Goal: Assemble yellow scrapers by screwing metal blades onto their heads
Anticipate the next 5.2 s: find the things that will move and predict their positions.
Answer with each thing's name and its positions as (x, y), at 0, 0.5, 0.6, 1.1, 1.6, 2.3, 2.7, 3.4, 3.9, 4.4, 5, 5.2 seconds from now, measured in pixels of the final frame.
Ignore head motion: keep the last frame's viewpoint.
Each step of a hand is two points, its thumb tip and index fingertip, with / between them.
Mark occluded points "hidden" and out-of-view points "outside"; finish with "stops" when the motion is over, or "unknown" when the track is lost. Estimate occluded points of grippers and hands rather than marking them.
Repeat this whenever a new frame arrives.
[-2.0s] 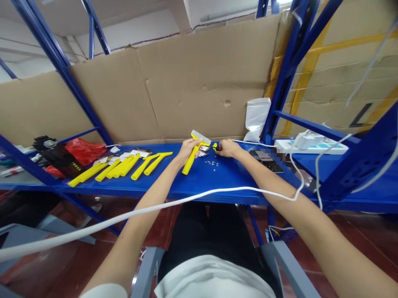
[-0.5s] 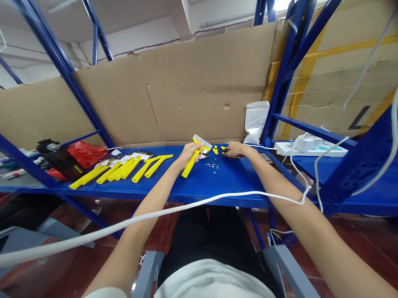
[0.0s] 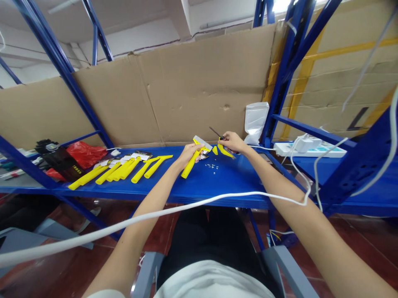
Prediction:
red and black screwdriver: (223, 138) (228, 132) (228, 131) (227, 132) (215, 142) (214, 144) (214, 145) (214, 143) (213, 153) (215, 150) (218, 138) (218, 138)
yellow clamp plate: (222, 142) (216, 129) (215, 126) (215, 126) (203, 146) (205, 148) (204, 148) (205, 148) (202, 143) (203, 144) (208, 150) (209, 152)
metal scraper blade: (203, 142) (203, 143) (203, 143) (205, 145) (207, 151) (211, 160) (211, 159) (211, 158) hidden hidden (205, 137) (203, 138)
left hand: (208, 143)/(202, 149) (207, 144)/(202, 149) (207, 144)/(202, 149) (208, 145)/(204, 150) (209, 151)/(206, 153) (210, 152)/(205, 154) (211, 148)/(207, 151) (208, 145)/(207, 150) (206, 141)/(203, 146) (206, 142)/(203, 147) (211, 148)/(208, 152) (213, 151)/(208, 155)
right hand: (219, 143)/(221, 142) (218, 126)/(220, 130) (217, 125)/(221, 130) (214, 125)/(221, 134) (201, 145)/(212, 149) (202, 146)/(211, 151) (201, 146)/(210, 151) (203, 142)/(208, 148) (209, 163)/(215, 160) (214, 157)/(216, 155) (207, 138)/(209, 141) (205, 139)/(209, 142)

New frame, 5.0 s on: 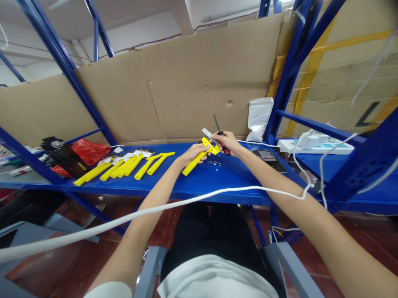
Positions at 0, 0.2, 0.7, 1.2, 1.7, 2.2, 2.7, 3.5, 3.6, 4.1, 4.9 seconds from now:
yellow clamp plate: (210, 147) (211, 149) (212, 150) (208, 145) (205, 142) (203, 141) stops
left hand: (214, 145)/(211, 149) (215, 147)/(210, 152) (215, 149)/(211, 154) (212, 143)/(209, 148) (209, 140)/(207, 145) stops
right hand: (209, 134)/(212, 138) (207, 136)/(212, 139) (207, 136)/(211, 139) (206, 139)/(210, 141) (206, 141)/(208, 141) (207, 140)/(209, 141) (207, 140)/(209, 140) (207, 140)/(210, 140) (207, 140)/(210, 140) (207, 140)/(209, 141) (203, 142)/(206, 143)

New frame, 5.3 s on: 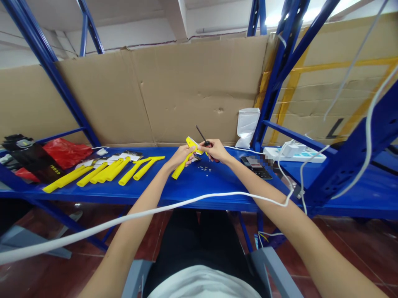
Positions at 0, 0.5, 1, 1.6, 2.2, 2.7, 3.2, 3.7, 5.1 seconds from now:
red and black screwdriver: (207, 143) (212, 153) (214, 154) (217, 153) (214, 153) (215, 153) (217, 152) (215, 153) (218, 135)
yellow clamp plate: (193, 145) (188, 138) (188, 139) (189, 140) (193, 143) (194, 143) stops
metal scraper blade: (195, 142) (190, 134) (189, 135) (191, 137) (195, 141) (196, 140) (196, 140) (197, 141) (198, 143)
left hand: (198, 144)/(194, 152) (193, 137)/(189, 144) (191, 138)/(188, 145) (193, 139)/(190, 146) (197, 143)/(194, 149) (198, 143)/(195, 149) stops
right hand: (196, 145)/(199, 147) (208, 162)/(210, 159) (209, 161)/(212, 160) (214, 163)/(216, 160) (209, 162)/(212, 160) (211, 162)/(214, 160) (214, 162)/(216, 161) (212, 160)/(215, 160) (209, 140)/(211, 140)

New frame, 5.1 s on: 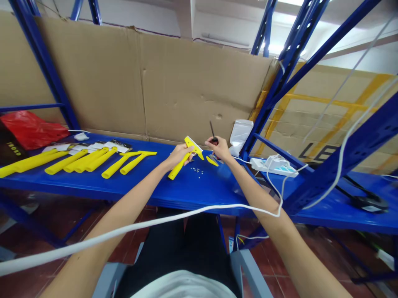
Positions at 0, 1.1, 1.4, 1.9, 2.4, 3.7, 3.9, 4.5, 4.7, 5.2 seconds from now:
yellow scraper handle: (180, 164) (181, 167) (181, 167) (181, 167) (180, 167) (180, 170) stops
red and black screwdriver: (215, 140) (204, 150) (203, 151) (202, 153) (202, 153) (206, 163) stops
yellow clamp plate: (193, 147) (192, 152) (192, 151) (192, 151) (192, 151) (200, 161) (200, 162) stops
metal scraper blade: (195, 144) hidden hidden hidden hidden (203, 159) (204, 161) stops
left hand: (195, 146)/(193, 152) (197, 153)/(194, 157) (197, 153)/(194, 157) (197, 152)/(194, 156) (197, 152)/(194, 157) (200, 162)/(195, 168) (200, 164)/(196, 170) stops
right hand: (205, 143)/(206, 143) (193, 154)/(197, 153) (192, 155)/(198, 152) (191, 155)/(196, 155) (191, 154)/(196, 155) (197, 180)/(203, 175) (197, 179)/(201, 176) (199, 179)/(201, 176) (200, 177)/(202, 175) (203, 173)/(202, 173)

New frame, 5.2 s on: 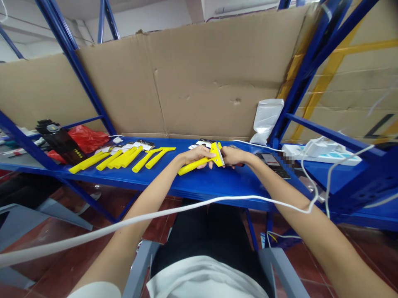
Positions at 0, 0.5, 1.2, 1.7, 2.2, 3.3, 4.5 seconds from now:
yellow scraper handle: (196, 164) (196, 165) (197, 165) (197, 165) (196, 164) (203, 159) (188, 169)
red and black screwdriver: (225, 155) (229, 137) (218, 144) (218, 145) (221, 145) (219, 145) (224, 154)
yellow clamp plate: (217, 155) (217, 155) (216, 157) (217, 157) (216, 155) (213, 155) (192, 144)
metal scraper blade: (221, 154) (221, 154) (220, 157) hidden hidden (217, 153) (192, 138)
left hand: (217, 157)/(212, 164) (218, 158)/(212, 165) (218, 156)/(213, 163) (218, 156)/(214, 162) (220, 155)/(214, 162) (198, 168)/(214, 160) (192, 159)/(187, 145)
right hand: (222, 165)/(221, 165) (216, 138)/(223, 143) (212, 146)/(214, 148) (207, 150)/(212, 150) (207, 149)/(218, 150) (207, 151)/(220, 151) (217, 165)/(221, 163)

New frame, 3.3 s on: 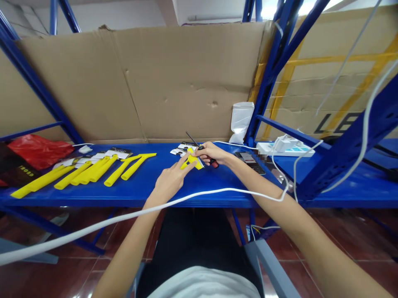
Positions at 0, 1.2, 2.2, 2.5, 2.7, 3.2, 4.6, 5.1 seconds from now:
yellow scraper handle: (185, 164) (169, 177) (170, 178) (172, 178) (173, 179) stops
red and black screwdriver: (200, 148) (206, 157) (207, 140) (198, 139) (187, 147) (191, 149) (194, 150) (194, 149)
yellow clamp plate: (195, 159) (171, 150) (171, 150) (173, 154) (172, 155) (174, 156) stops
metal scraper blade: (198, 157) (171, 144) (171, 145) (174, 150) (172, 151) (174, 152) stops
left hand: (181, 174)/(197, 164) (172, 167)/(166, 151) (172, 165)/(166, 152) (176, 165)/(170, 155) (177, 165)/(171, 155) (180, 166)/(173, 157) (182, 167)/(177, 156) (179, 166)/(175, 154)
right hand: (188, 156)/(201, 155) (200, 168)/(203, 166) (196, 147)/(202, 147) (184, 144)/(192, 144) (177, 156)/(184, 153) (181, 159)/(187, 156) (182, 158)/(188, 157) (180, 156)/(191, 154)

